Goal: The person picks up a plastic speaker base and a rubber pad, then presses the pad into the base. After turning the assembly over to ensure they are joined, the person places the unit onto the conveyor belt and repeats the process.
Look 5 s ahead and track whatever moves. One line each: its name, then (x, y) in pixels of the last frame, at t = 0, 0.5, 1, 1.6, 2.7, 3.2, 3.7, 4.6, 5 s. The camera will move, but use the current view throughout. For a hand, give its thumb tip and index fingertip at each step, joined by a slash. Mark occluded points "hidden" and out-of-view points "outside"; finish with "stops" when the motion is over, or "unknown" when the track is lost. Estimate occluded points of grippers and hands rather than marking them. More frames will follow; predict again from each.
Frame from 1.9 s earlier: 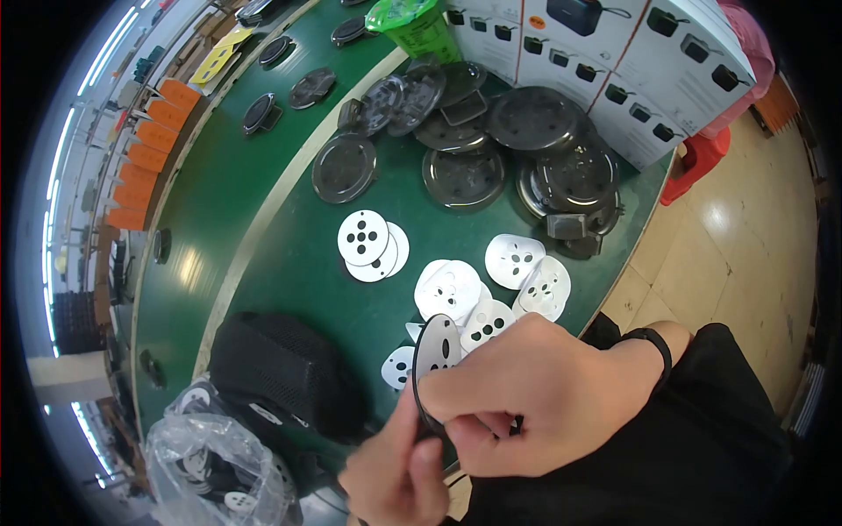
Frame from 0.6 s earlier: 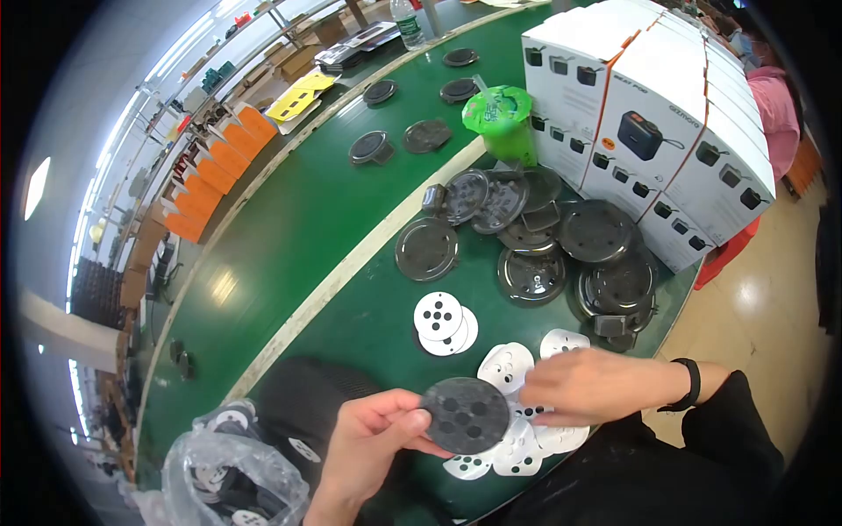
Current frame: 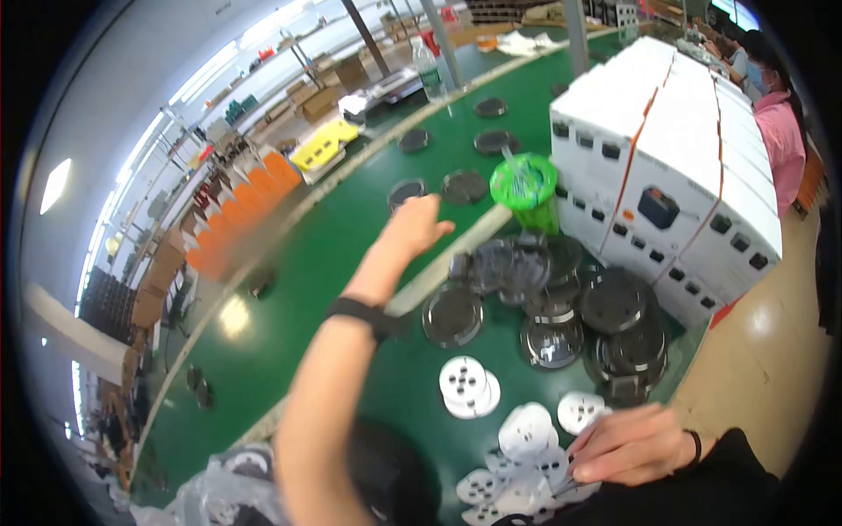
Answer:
round black rubber pad: (580, 473) (566, 407) (561, 517) outside outside (557, 523) (551, 514) (487, 509) (465, 505)
smoky plastic speaker base: (463, 187) (456, 159) (457, 500) (480, 498) (540, 506) (541, 501) (540, 493) (497, 474) (453, 490)
left hand: (447, 228)/(434, 201) (458, 178)/(454, 174) (450, 513)/(427, 479) (474, 522)/(427, 468) outside/(481, 506) outside/(500, 483) outside/(504, 474) (482, 508)/(463, 509) (424, 511)/(410, 524)
right hand: (590, 475)/(573, 460) (584, 425)/(585, 404) (573, 495)/(569, 470) outside/(538, 519) (541, 519)/outside outside (526, 508)/(536, 510) (518, 503)/(513, 494) (508, 498)/(510, 475)

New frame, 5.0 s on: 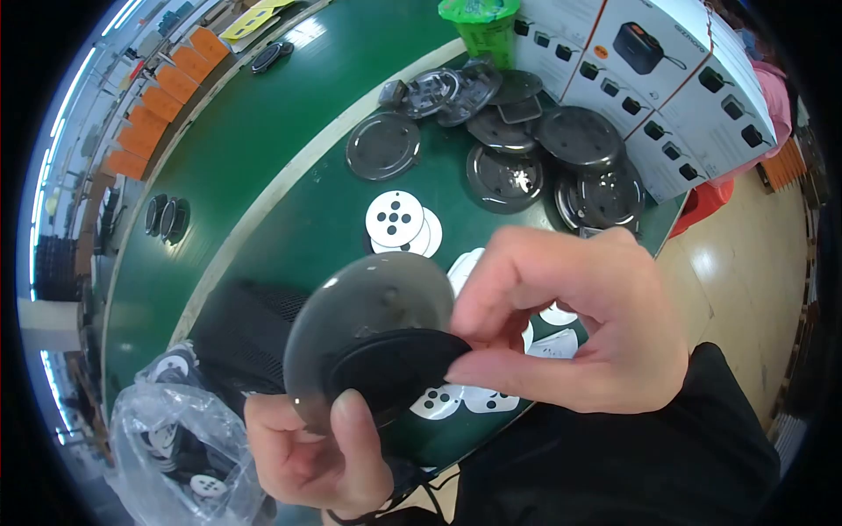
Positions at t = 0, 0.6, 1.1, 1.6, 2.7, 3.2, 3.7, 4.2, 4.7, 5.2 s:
round black rubber pad: (396, 371) (432, 352) (417, 360) (380, 398) (484, 395) (409, 80) (391, 19) stops
smoky plastic speaker base: (372, 339) (415, 338) (421, 349) (372, 387) (483, 391) (410, 81) (393, 21) stops
round black rubber pad: (395, 218) (395, 218) (395, 218) (395, 218) (395, 218) (395, 218) (399, 208) (463, 364) (497, 385) (474, 453)
white paper backing disc: (395, 218) (395, 218) (395, 218) (395, 218) (395, 218) (395, 218) (399, 208) (464, 362) (503, 382) (483, 448)
left hand: (335, 391)/(319, 417) (347, 408)/(333, 408) (325, 399)/(338, 364) (412, 416)/(344, 412) (429, 366)/(445, 345) (196, 182)/(204, 194) (412, 240)/(388, 200) (470, 342)/(437, 225) (490, 394)/(373, 336) (449, 520)/(381, 384)
right hand: (473, 362)/(475, 312) (460, 335)/(491, 308) (458, 363)/(461, 330) (469, 420)/(455, 347) (514, 329)/(509, 323) (573, 270)/(567, 249) (579, 270)/(574, 249) (554, 385)/(570, 384) (529, 433)/(541, 405) (518, 498)/(520, 479)

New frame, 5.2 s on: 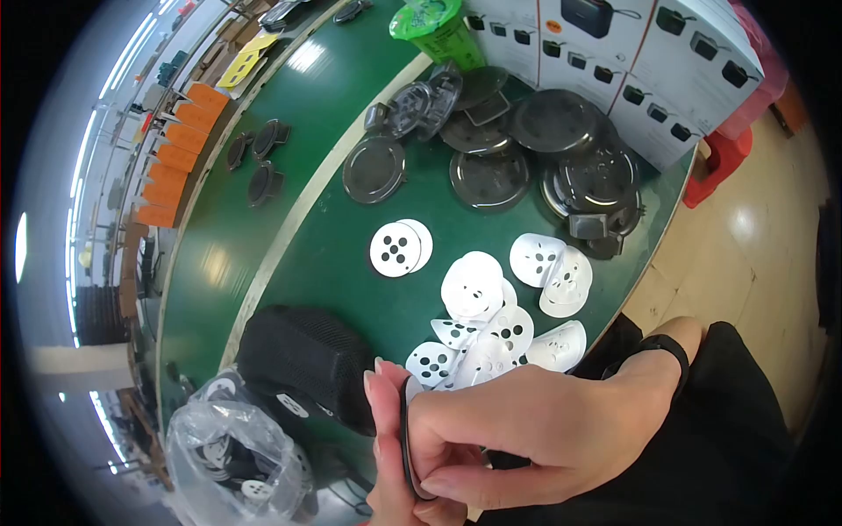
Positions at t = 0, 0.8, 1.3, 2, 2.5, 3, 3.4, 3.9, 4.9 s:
round black rubber pad: (410, 444) (420, 421) (428, 386) (473, 334) (556, 340) (564, 317) (524, 452) (603, 381) hidden
smoky plastic speaker base: (374, 170) (374, 170) (374, 170) (374, 170) (375, 168) (430, 248) (463, 320) (430, 312) (528, 397)
white paper backing disc: (413, 441) (419, 391) (461, 385) (485, 336) (501, 298) (501, 298) hidden hidden hidden
left hand: (385, 497)/(344, 385) (396, 464)/(327, 372) (404, 393)/(414, 346) (452, 321)/(479, 297) (383, 187)/(357, 131) (378, 245)/(376, 228) (439, 353)/(420, 303) (417, 372)/(392, 312) (420, 402)/(447, 306)
right hand: (440, 489)/(447, 472) (471, 453)/(486, 458) (489, 405)/(500, 396) (507, 358)/(499, 349) (571, 334)/(556, 317) (562, 336)/(552, 318) (535, 434)/(511, 419) (574, 394)/(555, 374) (478, 391)/(496, 435)

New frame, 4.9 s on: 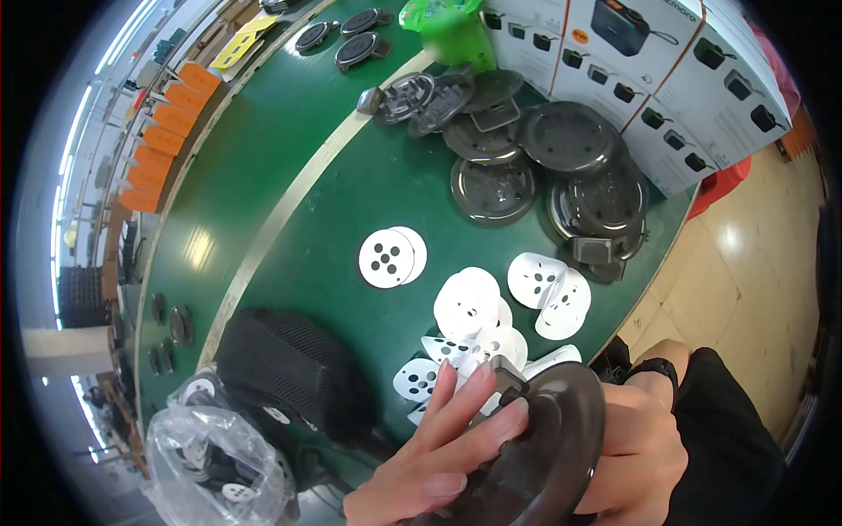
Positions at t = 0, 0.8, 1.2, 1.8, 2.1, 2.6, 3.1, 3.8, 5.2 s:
round black rubber pad: hidden (465, 471) (446, 467) (417, 461) (399, 462) (404, 462) (401, 458) (236, 234) (146, 284)
smoky plastic speaker base: (539, 454) (467, 404) (424, 397) (404, 428) (402, 428) (398, 438) (406, 433) (248, 235) (148, 285)
round black rubber pad: (385, 259) (385, 259) (385, 259) (385, 259) (385, 259) (385, 259) (385, 259) (385, 259) (461, 380)
white paper backing disc: (385, 258) (385, 258) (385, 258) (385, 258) (385, 258) (385, 258) (385, 258) (385, 258) (461, 380)
left hand: (432, 467)/(452, 343) (445, 499)/(466, 446) (433, 451)/(410, 406) (382, 484)/(348, 431) (372, 471)/(368, 427) (362, 473)/(350, 429) (348, 464)/(362, 418) (293, 231)/(292, 211) (451, 460)/(378, 387)
right hand: (498, 463)/(521, 513) (482, 427)/(491, 424) (459, 441)/(467, 430) (484, 437)/(482, 422) (458, 442)/(467, 432) (432, 438)/(467, 430) (436, 403)/(481, 335) (472, 359)/(460, 323) (436, 415)/(464, 360)

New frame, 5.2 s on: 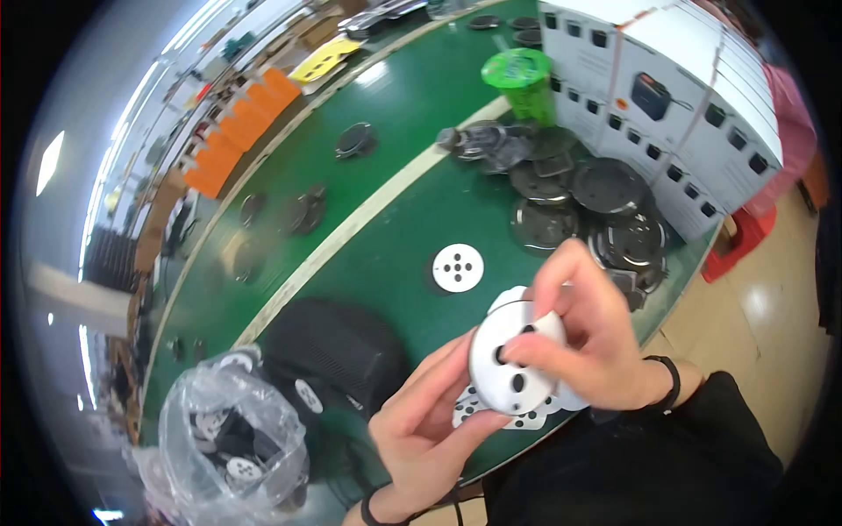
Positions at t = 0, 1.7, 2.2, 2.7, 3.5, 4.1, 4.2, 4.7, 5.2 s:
round black rubber pad: (297, 214) (297, 214) (297, 214) (297, 214) (297, 214) (297, 214) (297, 214) (398, 65) (406, 29)
smoky plastic speaker base: (299, 216) (299, 216) (299, 216) (299, 216) (299, 216) (299, 216) (299, 216) (397, 77) (400, 56)
round black rubber pad: (513, 358) hidden hidden hidden (400, 328) (561, 362) (563, 353) (587, 321) (585, 324)

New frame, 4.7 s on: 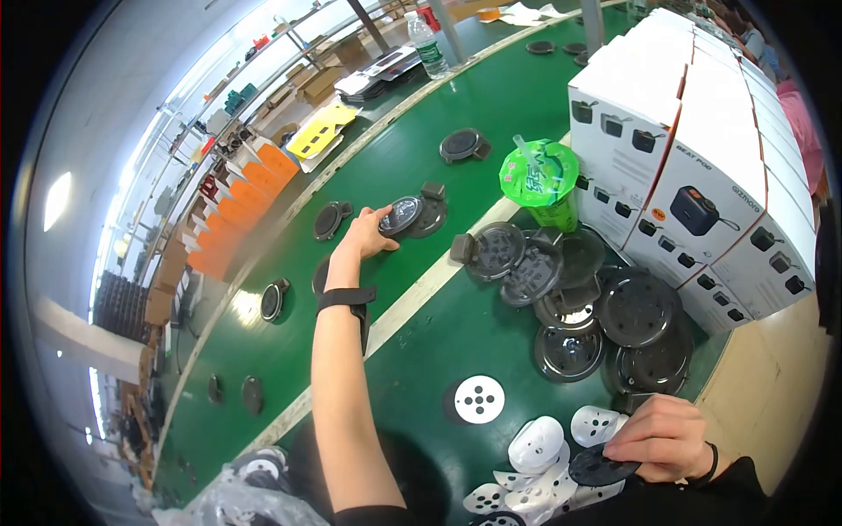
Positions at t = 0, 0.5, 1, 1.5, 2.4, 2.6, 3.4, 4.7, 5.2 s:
round black rubber pad: (400, 214) (402, 172) (495, 242) (495, 242) (495, 242) (495, 242) (495, 242) hidden hidden
smoky plastic speaker base: (400, 216) (398, 175) (434, 162) (434, 162) (434, 162) (434, 162) (434, 162) hidden hidden
round black rubber pad: (604, 464) (603, 462) (613, 446) (614, 481) hidden hidden outside outside outside
smoky plastic speaker base: (426, 217) (426, 217) hidden hidden (490, 514) (504, 500) outside (503, 485) (497, 488)
left hand: (395, 250)/(389, 210) (392, 196)/(377, 187) (452, 179)/(419, 158) (427, 195)/(413, 171) outside/(459, 516) outside/(500, 520) outside outside/(462, 517) outside/(464, 520)
right hand: (623, 454)/(610, 451) (623, 453)/(609, 447) (632, 441)/(617, 437) (628, 470)/(621, 464) outside outside outside outside outside

